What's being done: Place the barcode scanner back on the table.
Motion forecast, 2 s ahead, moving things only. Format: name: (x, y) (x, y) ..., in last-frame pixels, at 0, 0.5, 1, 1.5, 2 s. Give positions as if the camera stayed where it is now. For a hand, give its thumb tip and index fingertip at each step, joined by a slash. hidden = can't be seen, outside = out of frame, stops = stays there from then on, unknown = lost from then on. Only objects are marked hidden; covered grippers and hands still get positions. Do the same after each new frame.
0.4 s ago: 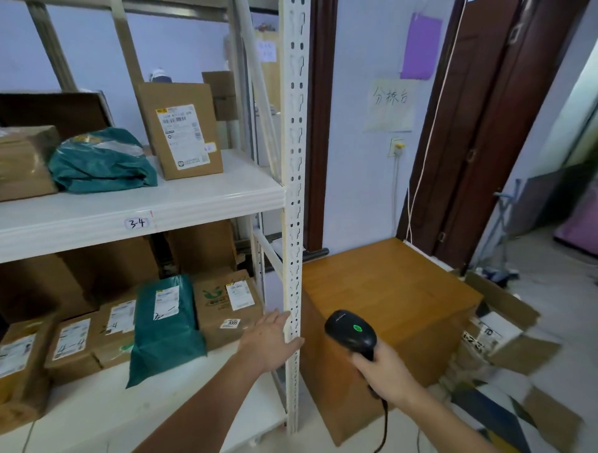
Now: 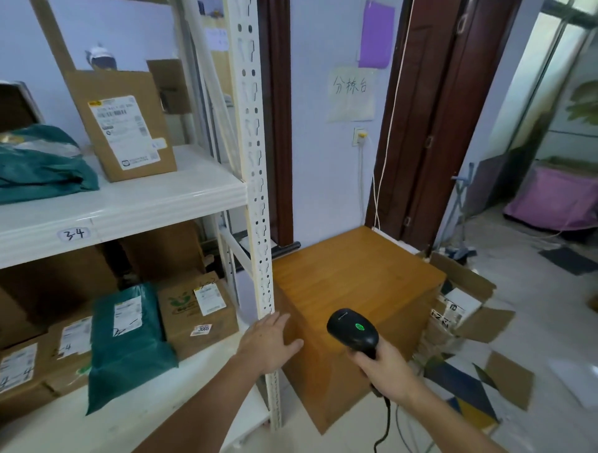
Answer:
black corded barcode scanner: (357, 337) (378, 310) (356, 274) (333, 268) (314, 278)
left hand: (304, 336)/(288, 307) (331, 321)/(311, 297) (328, 307)/(311, 290) (317, 293)/(301, 278) (310, 292)/(297, 283)
right hand: (350, 353)/(350, 348) (375, 325)/(374, 320) (356, 283)/(353, 280) (333, 277)/(330, 270) (313, 290)/(317, 287)

